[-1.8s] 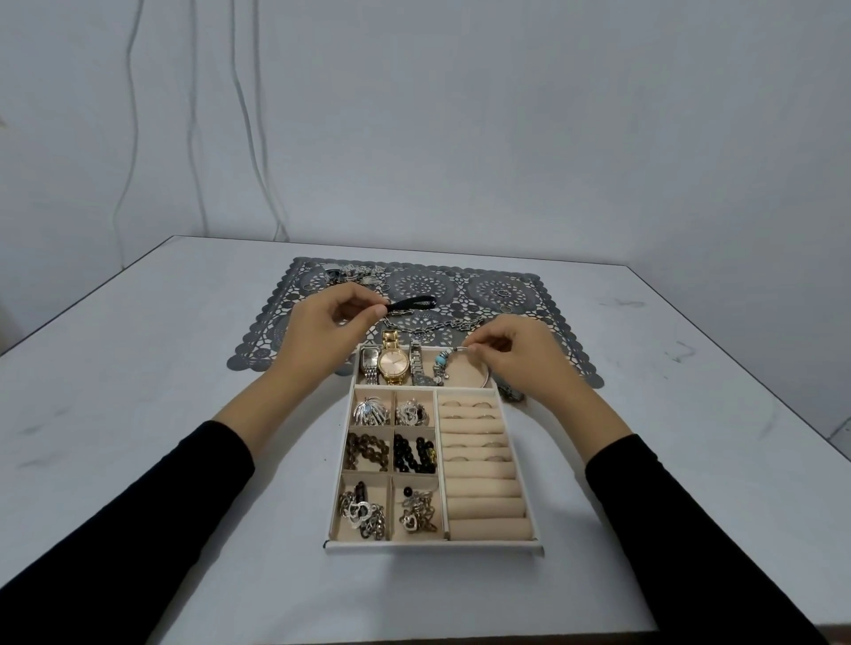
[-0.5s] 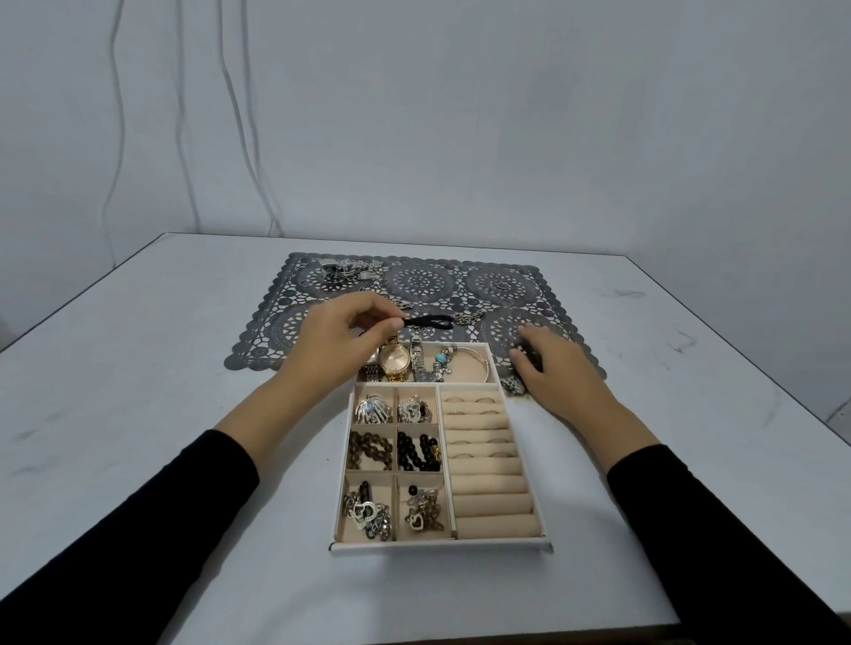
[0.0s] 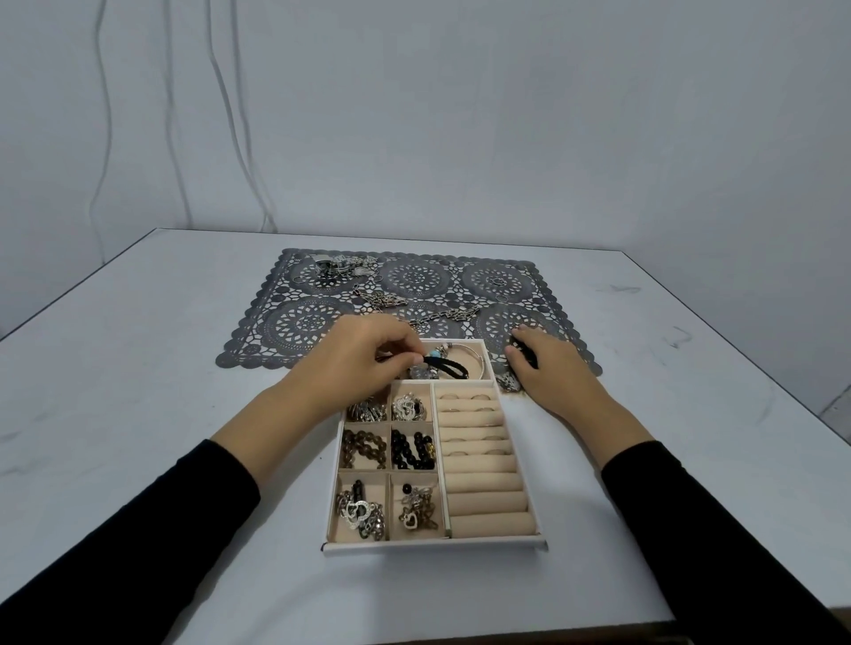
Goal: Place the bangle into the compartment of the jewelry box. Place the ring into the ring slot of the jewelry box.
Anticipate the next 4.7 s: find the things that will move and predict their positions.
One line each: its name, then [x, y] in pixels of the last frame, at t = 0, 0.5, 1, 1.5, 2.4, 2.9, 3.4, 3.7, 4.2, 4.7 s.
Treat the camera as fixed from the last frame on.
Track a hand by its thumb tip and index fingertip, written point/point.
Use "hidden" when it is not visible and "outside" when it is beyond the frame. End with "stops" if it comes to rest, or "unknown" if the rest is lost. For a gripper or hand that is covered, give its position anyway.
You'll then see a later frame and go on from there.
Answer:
left hand: [419, 358]/[424, 352] [420, 373]/[430, 361] [410, 356]/[419, 346] [353, 304]/[361, 295] [359, 286]/[364, 276] [381, 273]/[386, 270] [385, 278]/[385, 274] [383, 279]/[383, 274] stops
right hand: [510, 347]/[512, 331] [509, 347]/[512, 329] [511, 345]/[511, 334] [511, 324]/[509, 308] [500, 290]/[492, 289] [492, 289]/[486, 286] stops

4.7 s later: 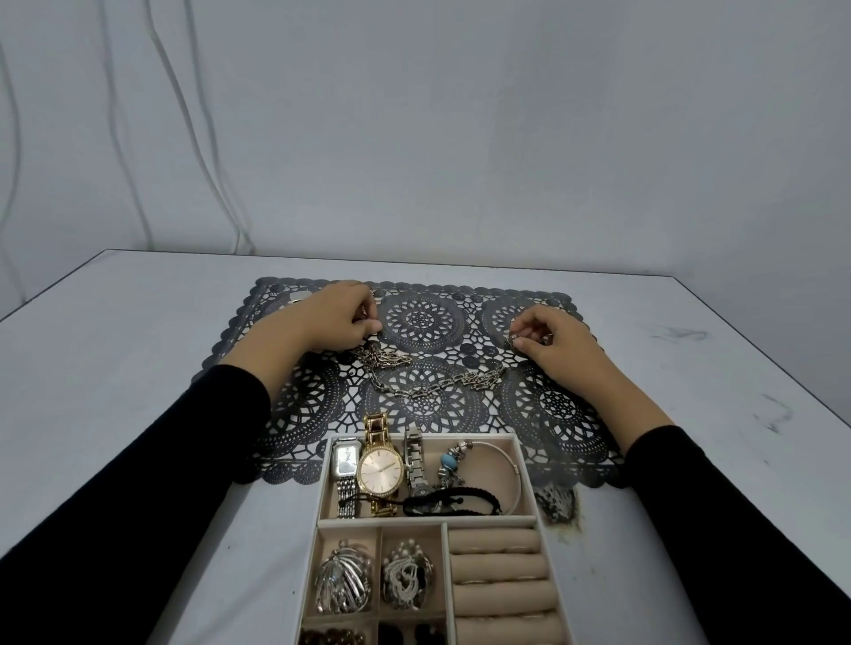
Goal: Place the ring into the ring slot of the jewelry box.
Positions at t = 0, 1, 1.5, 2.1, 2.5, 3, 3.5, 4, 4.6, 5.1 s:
thin metal ring: [513, 338] [516, 343] [542, 382] [576, 568] outside outside outside outside outside outside
thin ring with dark top: [379, 323] [377, 310] [375, 328] [418, 404] [434, 406] [439, 407] [443, 411] [445, 414] [446, 419] [474, 469]
left hand: [379, 323]/[373, 317] [373, 323]/[374, 315] [359, 368]/[358, 358] [406, 516]/[406, 500] [426, 540]/[429, 528] [436, 549]/[436, 528] [441, 556]/[437, 533] [445, 558]/[441, 535] [447, 571]/[443, 547] [484, 628]/[484, 602]
right hand: [517, 339]/[512, 331] [519, 346]/[519, 336] [540, 390]/[551, 377] [585, 587]/[586, 568] outside outside outside outside outside [623, 498]/[605, 469]

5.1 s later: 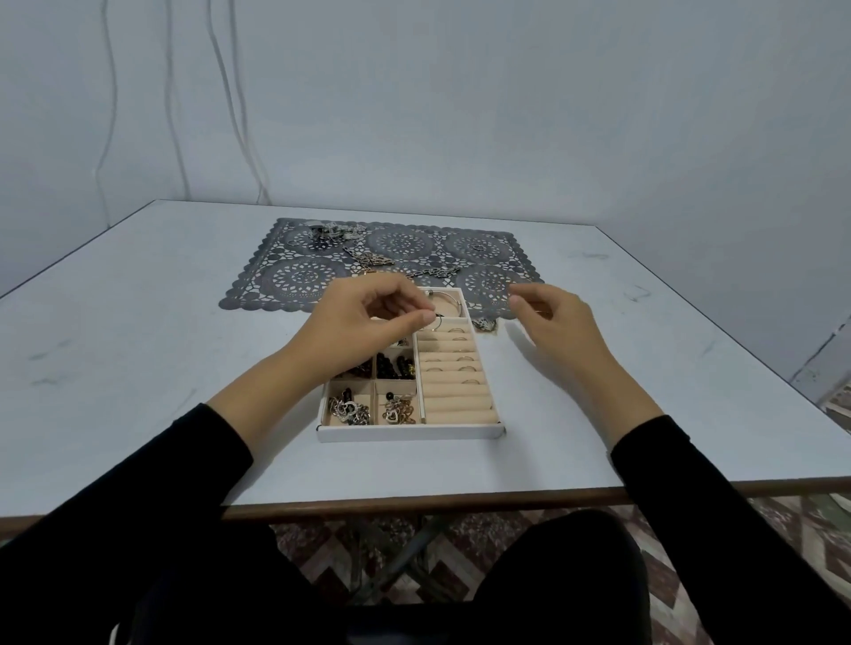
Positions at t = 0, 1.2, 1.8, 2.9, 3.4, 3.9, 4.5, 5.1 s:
thin ring with dark top: [436, 321] [440, 380] [440, 377] [435, 381] stops
left hand: [429, 318]/[429, 310] [437, 374]/[444, 371] [441, 373]/[446, 367] [347, 252]/[349, 246] [359, 241]/[359, 237] [372, 236]/[375, 239] stops
right hand: [514, 298]/[507, 290] [507, 319]/[510, 320] [506, 319]/[505, 311] [486, 273]/[482, 267] [480, 251]/[482, 257] [482, 242]/[478, 238] [474, 246]/[472, 244] [480, 239]/[476, 234]

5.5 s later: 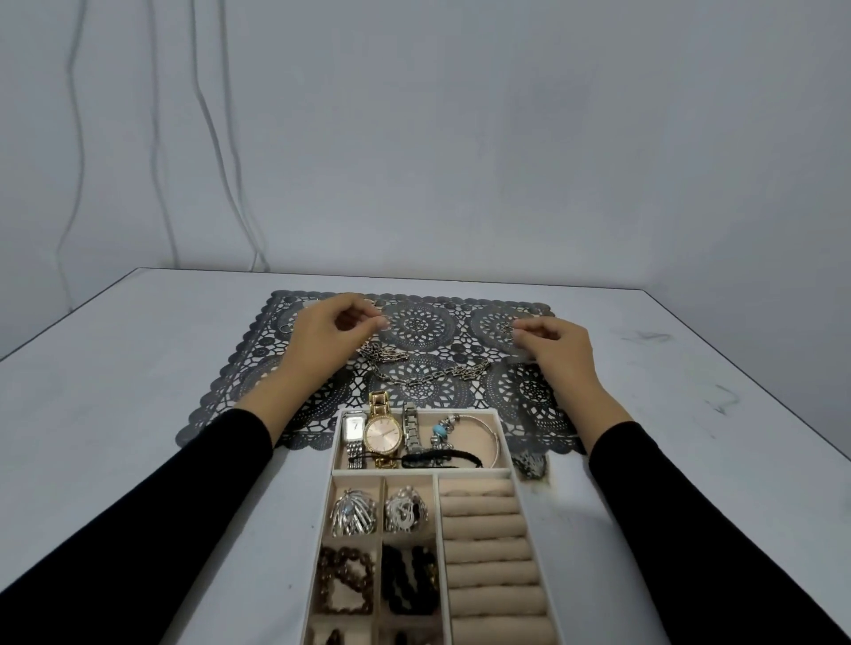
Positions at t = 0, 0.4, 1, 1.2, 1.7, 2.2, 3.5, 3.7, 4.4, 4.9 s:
thin metal ring: [513, 330] [513, 350] [540, 442] [530, 524] [536, 632] outside stops
thin ring with dark top: [386, 319] [365, 332] [412, 434] [436, 468] [460, 485] [462, 491] [473, 524] [477, 528] [485, 639] [484, 639]
left hand: [385, 322]/[379, 318] [363, 337]/[356, 329] [407, 443]/[400, 434] [434, 481]/[425, 467] [453, 496]/[443, 481] [452, 500]/[442, 485] [467, 526]/[459, 513] [471, 540]/[459, 521] outside/[477, 620] [482, 638]/[487, 624]
right hand: [513, 333]/[511, 324] [515, 353]/[517, 342] [546, 455]/[543, 436] [540, 527]/[534, 518] [540, 622]/[533, 608] [546, 642]/[529, 639] [579, 433]/[563, 425] [568, 450]/[563, 421] [553, 464]/[551, 460] [555, 463]/[552, 455]

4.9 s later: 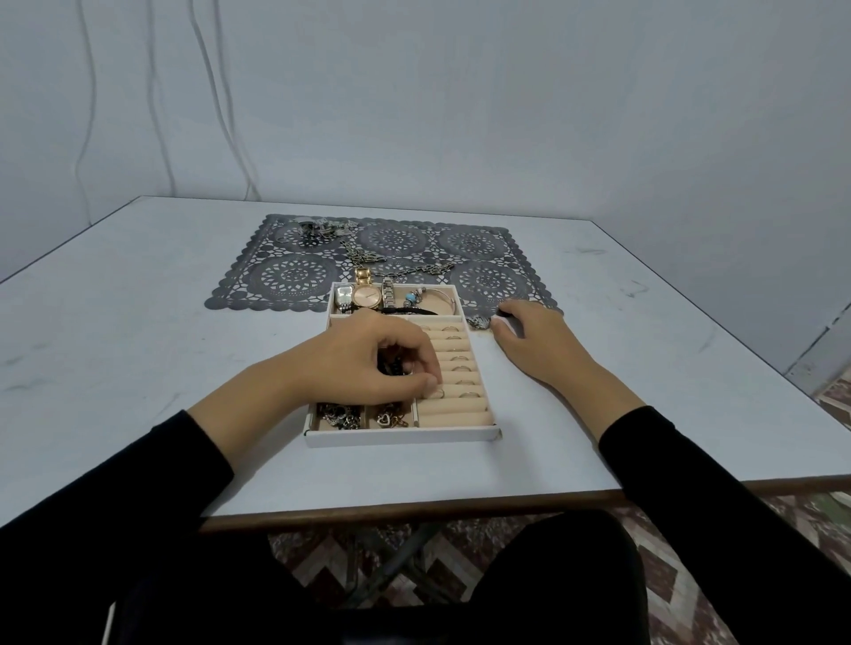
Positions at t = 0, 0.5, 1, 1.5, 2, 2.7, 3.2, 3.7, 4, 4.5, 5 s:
left hand: [434, 384]/[437, 378] [435, 386]/[440, 384] [425, 348]/[427, 349] [314, 258]/[311, 248] [303, 249]/[296, 241] [298, 233]/[301, 231] [305, 236]/[297, 233] [306, 240]/[297, 237] [304, 244]/[300, 241] [303, 239]/[300, 233] [296, 230]/[298, 227]
right hand: [496, 316]/[496, 317] [496, 317]/[497, 322] [497, 316]/[499, 318] [487, 276]/[485, 269] [462, 253]/[466, 246] [475, 238]/[475, 233] [467, 242]/[466, 242] [465, 244]/[461, 239] [464, 245]/[461, 239] [465, 246]/[461, 239] [470, 241]/[463, 236]

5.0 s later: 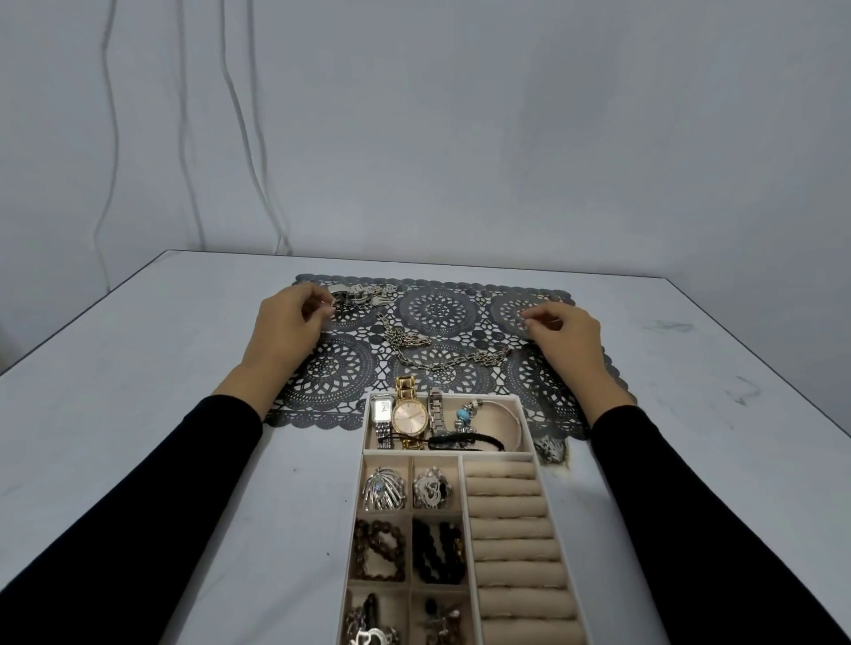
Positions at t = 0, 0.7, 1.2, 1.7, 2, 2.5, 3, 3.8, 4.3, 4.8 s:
thin metal ring: [523, 319] [536, 355] [556, 449] outside outside outside outside outside outside outside
thin ring with dark top: [332, 307] [367, 341] [440, 429] [485, 493] [495, 503] [501, 516] [503, 520] [504, 528] [512, 543] [526, 590]
left hand: [328, 307]/[330, 303] [365, 341]/[356, 335] [435, 432]/[430, 423] [474, 497]/[465, 485] [486, 512]/[474, 497] [493, 525]/[481, 506] [492, 524]/[485, 509] [498, 531]/[490, 515] [510, 553]/[497, 525] [522, 595]/[514, 566]
right hand: [532, 322]/[523, 316] [536, 344]/[536, 333] [550, 412]/[546, 393] [566, 541]/[562, 518] [572, 643]/[557, 605] outside/[554, 627] outside/[555, 632] outside/[552, 639] [596, 433]/[576, 424] [567, 435]/[573, 435]

